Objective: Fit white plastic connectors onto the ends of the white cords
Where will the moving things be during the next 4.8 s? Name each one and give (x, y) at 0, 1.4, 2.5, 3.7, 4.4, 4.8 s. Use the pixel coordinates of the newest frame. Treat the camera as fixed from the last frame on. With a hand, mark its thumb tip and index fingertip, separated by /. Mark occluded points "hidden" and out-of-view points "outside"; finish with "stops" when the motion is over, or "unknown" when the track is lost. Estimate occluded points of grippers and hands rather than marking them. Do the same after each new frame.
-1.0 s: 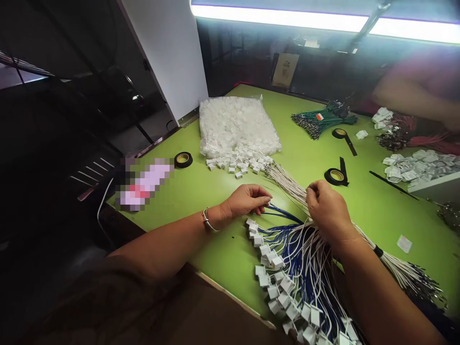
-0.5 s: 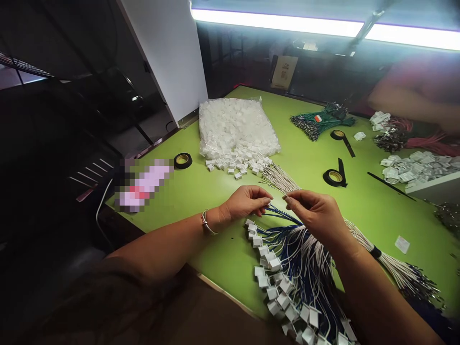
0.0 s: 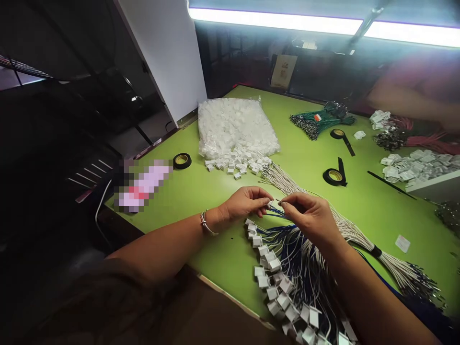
white cord: (282, 203) (276, 212) hidden hidden hidden hidden
pair of blue cords: hidden hidden (262, 211) (274, 206) stops
left hand: (275, 201)/(273, 201) (276, 203)/(273, 207) (279, 282)/(288, 281) (271, 199)/(272, 195) (272, 207)/(270, 205) (273, 205)/(270, 203)
right hand: (282, 206)/(280, 209) (278, 211)/(277, 218) (271, 210)/(267, 211) (278, 205)/(276, 208) (274, 211)/(274, 216) (275, 209)/(272, 213)

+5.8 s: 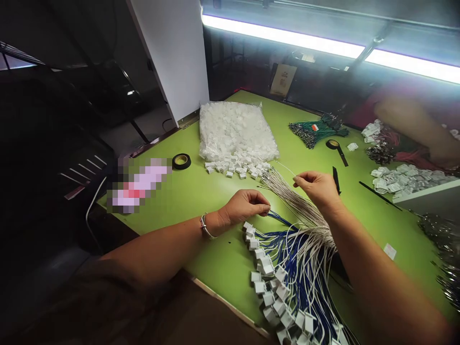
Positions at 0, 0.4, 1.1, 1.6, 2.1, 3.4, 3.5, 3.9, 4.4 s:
small white plastic connector: hidden hidden hidden hidden hidden hidden (246, 178) (250, 182) (258, 188)
white cord: (291, 173) (270, 186) (277, 208) (275, 212) (274, 213) hidden hidden hidden hidden
pair of blue cords: (281, 219) (279, 220) (275, 215) (273, 216) (272, 217) hidden hidden hidden hidden
pair of blue cords: hidden hidden hidden hidden hidden (256, 216) (256, 216) (268, 204) (268, 200)
left hand: (275, 208)/(270, 207) (274, 211)/(269, 209) (272, 206)/(269, 203) (275, 212)/(271, 208) (275, 213)/(270, 211) (243, 179)/(248, 177) (243, 180)/(249, 176) (250, 184)/(255, 185) (262, 191)/(264, 188)
right hand: (295, 178)/(294, 184) (272, 187)/(269, 186) (281, 209)/(279, 216) (277, 212)/(276, 219) (276, 215)/(275, 219) (261, 217)/(261, 217) (263, 215)/(262, 217) (272, 205)/(273, 208) (272, 205)/(269, 207)

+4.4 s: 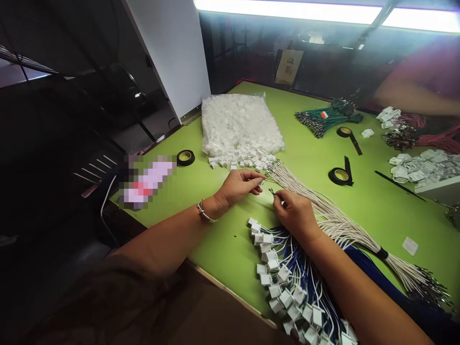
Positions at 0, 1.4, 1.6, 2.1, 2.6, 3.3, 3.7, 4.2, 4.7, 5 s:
small white plastic connector: (262, 181) (272, 198) (271, 199) (272, 201) (273, 201) (273, 201) (273, 198) (274, 197) (278, 201) (277, 201)
white cord: hidden hidden hidden hidden hidden hidden (286, 182) (283, 199) (283, 203) (282, 203)
pair of blue cords: (273, 194) (277, 202) (276, 202) (276, 204) (284, 208) (281, 207) (285, 207) (282, 207) stops
left hand: (266, 184)/(268, 181) (273, 194)/(271, 192) (274, 197)/(273, 194) (275, 199)/(272, 196) stops
right hand: (278, 198)/(274, 200) (283, 202)/(279, 205) (281, 204)/(279, 208) (280, 205)/(276, 208) (286, 188)/(283, 186) (279, 181)/(277, 183) (286, 181)/(285, 184) (285, 199)/(283, 203) (287, 202)/(286, 207) (286, 202)/(285, 208)

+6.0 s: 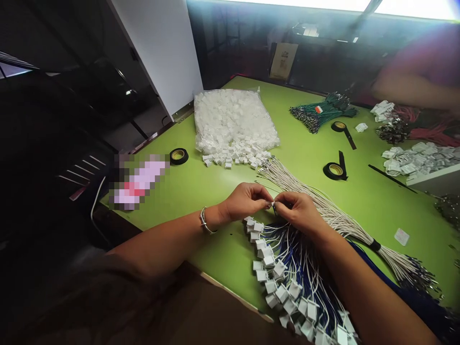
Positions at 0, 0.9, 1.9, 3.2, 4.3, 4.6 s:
small white plastic connector: hidden hidden (264, 192) (265, 209) (266, 198) (266, 198)
pair of blue cords: hidden (263, 196) (270, 197) (273, 215) (271, 204) (271, 204)
left hand: (271, 205)/(273, 203) (233, 170)/(235, 169) (268, 187)/(262, 195) (271, 207)/(262, 207) (272, 192)/(265, 198) (271, 190)/(264, 199)
right hand: (278, 204)/(276, 209) (265, 198)/(266, 201) (273, 201)/(271, 202) (264, 183)/(262, 182) (280, 202)/(280, 211) (280, 203)/(279, 214)

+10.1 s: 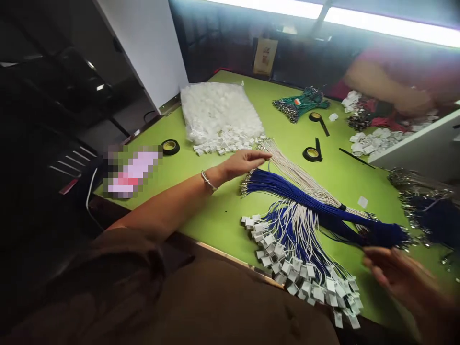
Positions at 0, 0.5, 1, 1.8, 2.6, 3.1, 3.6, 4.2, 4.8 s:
small white plastic connector: hidden hidden hidden hidden hidden hidden (248, 155) (257, 165) (256, 169)
bundle of blue cords: (316, 206) (311, 203) (310, 213) (327, 215) stops
white cord: hidden hidden hidden (280, 165) (264, 181) (269, 162) (257, 169) (261, 168) (262, 171)
left hand: (264, 165)/(270, 159) (252, 174)/(256, 169) (253, 183)/(258, 181) (251, 184)/(253, 185) (241, 154)/(245, 151) (242, 156)/(248, 156) (251, 155)/(248, 158) (257, 166)/(255, 163) (256, 168)/(258, 167)
right hand: (380, 244)/(363, 243) (360, 229)/(351, 211) unknown

